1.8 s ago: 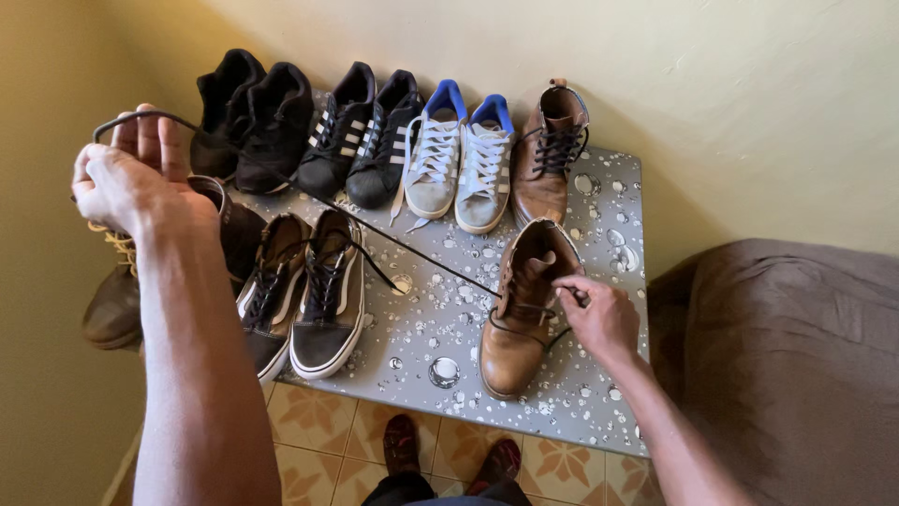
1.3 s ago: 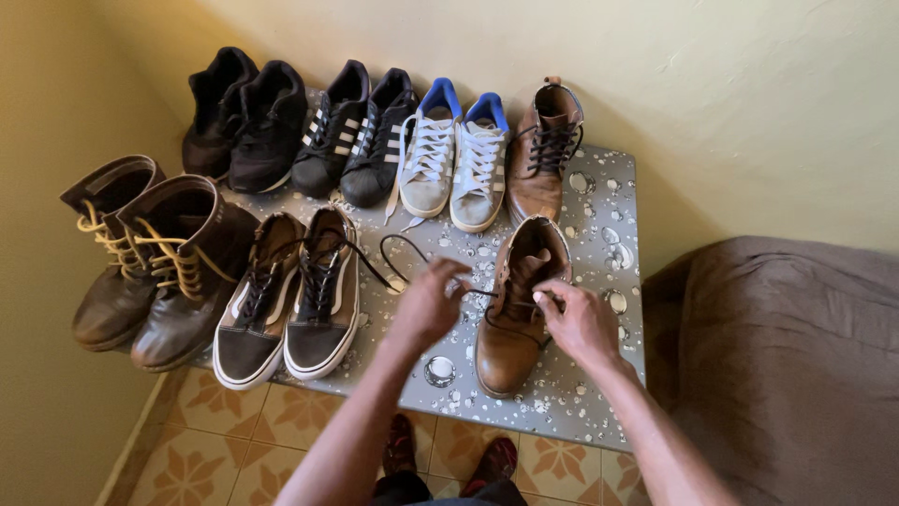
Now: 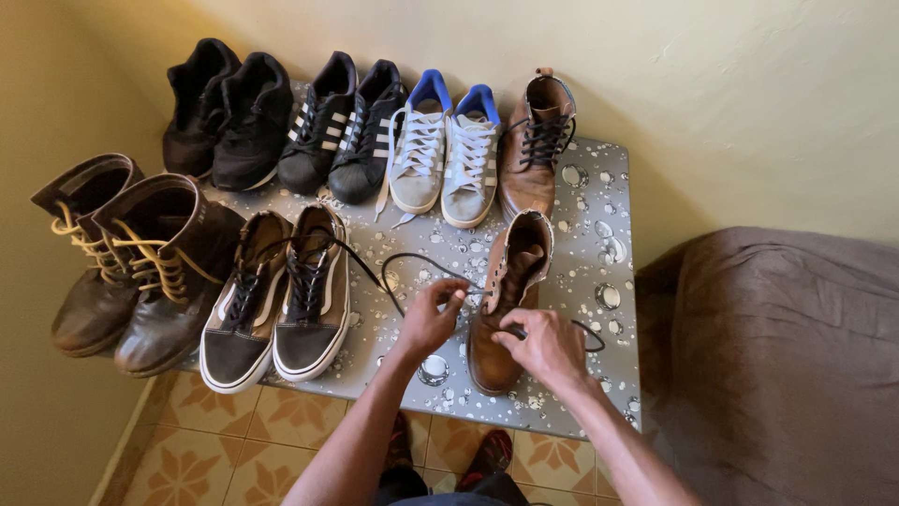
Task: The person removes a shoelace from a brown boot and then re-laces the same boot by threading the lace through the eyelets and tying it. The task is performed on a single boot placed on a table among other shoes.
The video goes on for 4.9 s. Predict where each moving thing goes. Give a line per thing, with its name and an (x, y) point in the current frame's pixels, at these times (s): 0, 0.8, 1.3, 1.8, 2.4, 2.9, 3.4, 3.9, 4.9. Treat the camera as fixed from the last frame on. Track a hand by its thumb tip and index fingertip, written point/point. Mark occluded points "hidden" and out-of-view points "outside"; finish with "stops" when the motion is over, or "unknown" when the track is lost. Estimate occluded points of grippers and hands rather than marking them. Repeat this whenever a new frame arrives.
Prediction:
brown leather ankle boot: (507, 305) (507, 305) (507, 305) (507, 305) (507, 305) (516, 294) (528, 295) (526, 296) (517, 294)
black shoelace: (483, 292) (495, 302) (497, 302) (468, 295) (468, 294) (447, 307) (451, 307) (454, 306) (519, 300)
left hand: (463, 291)/(466, 285) (464, 290)/(461, 295) (461, 292)/(458, 294) (499, 337)/(503, 326) (523, 311)/(520, 301) (513, 291)/(514, 286) (516, 312)/(522, 295) (517, 303)/(516, 306) (522, 324)/(516, 296)
right hand: (496, 339)/(505, 328) (557, 308)/(560, 309) (567, 307)/(566, 303) (542, 324)/(526, 312) (530, 302)/(527, 295) (526, 290)/(533, 288) (543, 296)/(537, 299) (542, 298)/(535, 299) (679, 306)/(672, 299)

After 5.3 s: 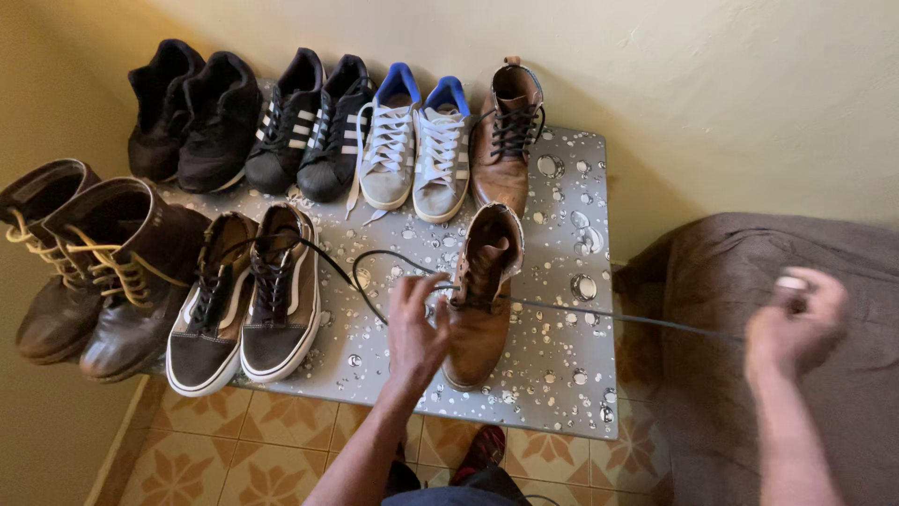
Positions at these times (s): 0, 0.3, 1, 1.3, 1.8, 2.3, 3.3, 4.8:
black shoelace: (513, 301) (481, 301) (478, 298) (477, 298) (481, 302) (470, 297) (464, 293) (407, 271)
left hand: (443, 300)/(445, 276) (445, 299)/(445, 279) (417, 292)/(422, 290) (434, 291)/(430, 290) (472, 292)/(463, 283) (466, 295)/(459, 284) (457, 291)/(454, 283) (367, 202)/(368, 186)
right hand: (797, 289)/(796, 273) (531, 310)/(537, 292) (557, 302)/(551, 298) (554, 304)/(551, 295) (505, 305)/(505, 298) (482, 291)/(482, 288) (472, 286)/(470, 281) (500, 307)/(485, 290)

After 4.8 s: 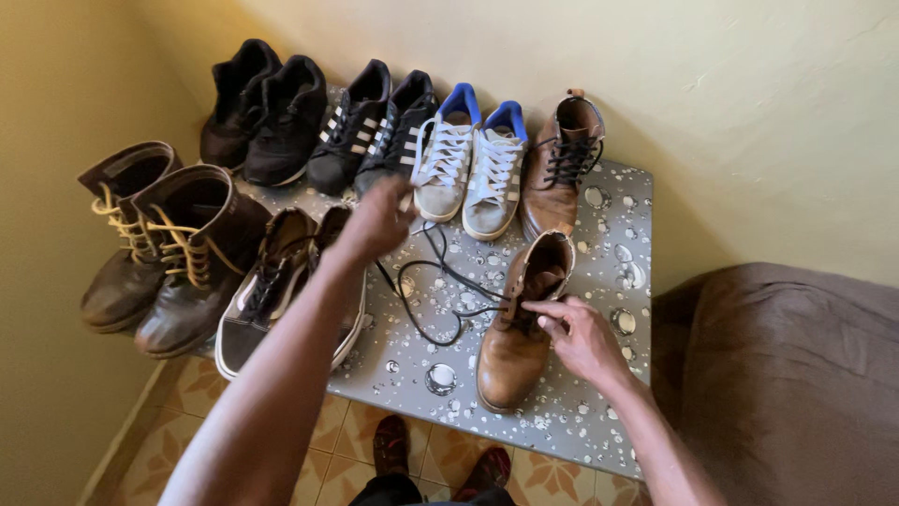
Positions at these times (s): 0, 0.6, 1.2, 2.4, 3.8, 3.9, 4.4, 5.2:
black shoelace: (449, 277) (456, 286) (447, 297) (495, 314) (489, 294) (491, 295) (490, 297) (543, 308)
left hand: (420, 206)/(422, 190) (415, 289)/(404, 268) (402, 327)/(403, 328) (522, 373)/(542, 375) (535, 313)/(536, 305) (540, 315)/(543, 307) (546, 327)/(537, 315) (539, 309)/(535, 315)
right hand: (540, 322)/(525, 303) (547, 323)/(545, 312) (528, 299)/(563, 312) (552, 303)/(553, 313) (548, 304)/(558, 318) (554, 304)/(556, 312) (560, 309)/(554, 307) (577, 331)/(566, 329)

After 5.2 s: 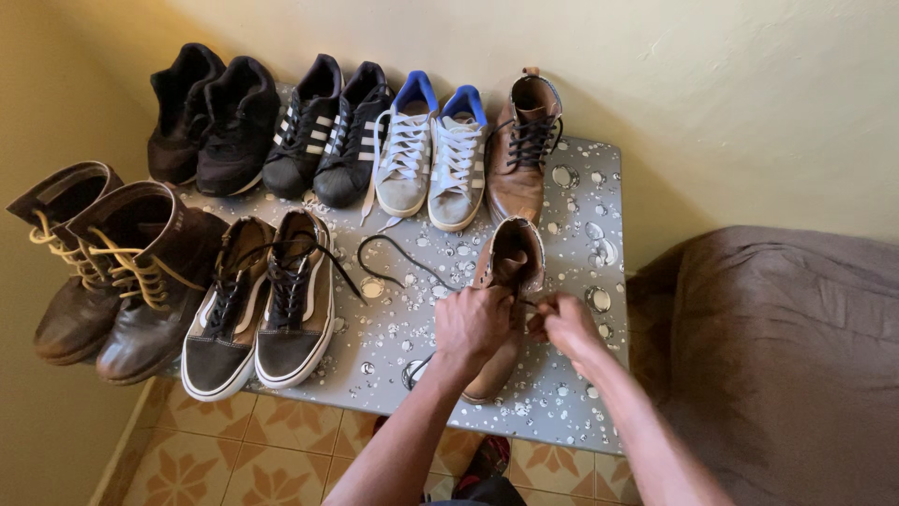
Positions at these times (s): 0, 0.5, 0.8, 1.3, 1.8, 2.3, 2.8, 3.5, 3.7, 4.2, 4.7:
black shoelace: (513, 298) (542, 303) (548, 304) (512, 301) (495, 305) (509, 301) (492, 299) (488, 292) (487, 290) (477, 290) (452, 263)
left hand: (506, 300)/(503, 306) (488, 288)/(470, 275) (483, 285)/(473, 279) (482, 290)/(475, 280) (459, 290)/(464, 289) (489, 294)/(474, 283) (479, 289)/(473, 282) (476, 288)/(469, 278) (476, 288)/(469, 277) (472, 286)/(467, 279) (344, 192)/(332, 182)
right hand: (550, 318)/(539, 317) (768, 287)/(777, 291) outside (571, 295)/(580, 260) (531, 306)/(536, 305) (559, 335)/(550, 311) (506, 305)/(507, 289) (489, 281)/(496, 277) (488, 282)/(497, 276) (484, 286)/(490, 281) (530, 282)/(523, 272)

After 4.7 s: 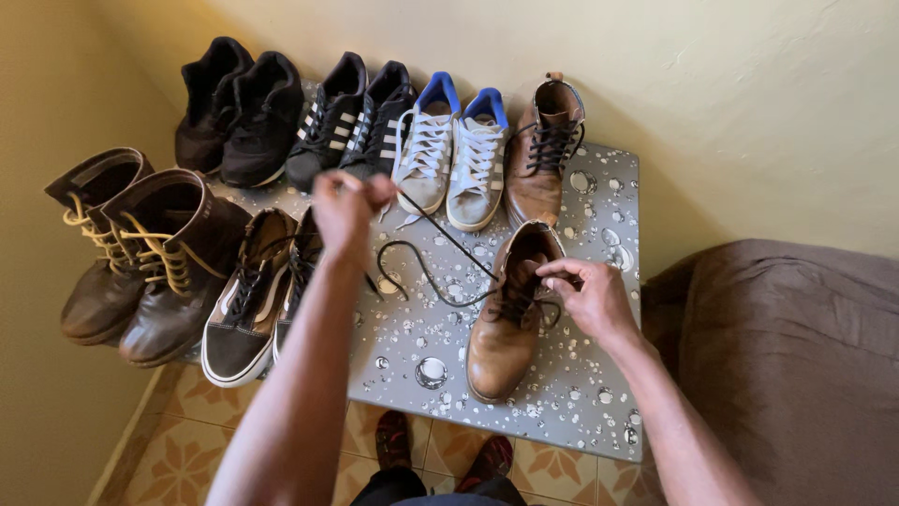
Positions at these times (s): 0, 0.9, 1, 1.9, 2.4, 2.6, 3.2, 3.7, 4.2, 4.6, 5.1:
black shoelace: (471, 260) (479, 293) (480, 295) (449, 269) (482, 297) (476, 312) (470, 314) (470, 312) (515, 300) (555, 291) (572, 298)
left hand: (367, 185)/(355, 175) (453, 286)/(442, 316) (459, 288)/(462, 303) (412, 116)/(431, 61) (540, 317)/(560, 301) (536, 309)/(543, 295) (531, 306)/(527, 284) (530, 304)/(526, 281) (527, 305)/(534, 283) (511, 284)/(488, 250) (509, 281)/(494, 267)
right hand: (548, 282)/(541, 271) (548, 280)/(553, 262) (547, 278)/(574, 256) (555, 287)/(569, 275) (561, 287)/(568, 268) (561, 287)/(566, 269) (559, 287)/(555, 273) (557, 286)/(551, 275) (548, 295)/(539, 292) (606, 310)/(605, 302) (842, 306)/(839, 320)

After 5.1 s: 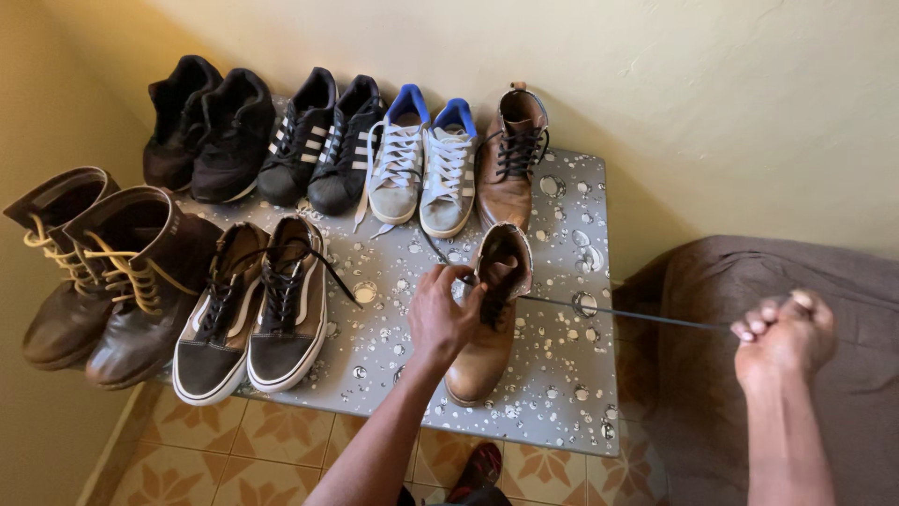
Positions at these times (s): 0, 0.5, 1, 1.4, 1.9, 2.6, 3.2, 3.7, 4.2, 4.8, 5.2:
black shoelace: (548, 302) (494, 301) (491, 303) (496, 309) (489, 302) (480, 298) (460, 281) (445, 255) (463, 307) (471, 298) (464, 293)
left hand: (482, 287)/(468, 274) (481, 288)/(469, 287) (474, 286)/(468, 287) (480, 293)/(471, 289) (477, 293)/(468, 285) (478, 297)/(471, 284) (402, 241)/(411, 247) (327, 171)/(332, 169) (446, 301)/(444, 324) (464, 289)/(467, 304) (436, 288)/(439, 295)
right hand: (797, 300)/(794, 312) (521, 305)/(533, 295) (531, 305)/(543, 300) (540, 336)/(529, 315) (505, 300)/(503, 296) (485, 286)/(489, 285) (507, 286)/(501, 288) (518, 305)/(502, 292) (535, 299)/(524, 278) (517, 298)/(541, 266) (529, 296)/(544, 268)

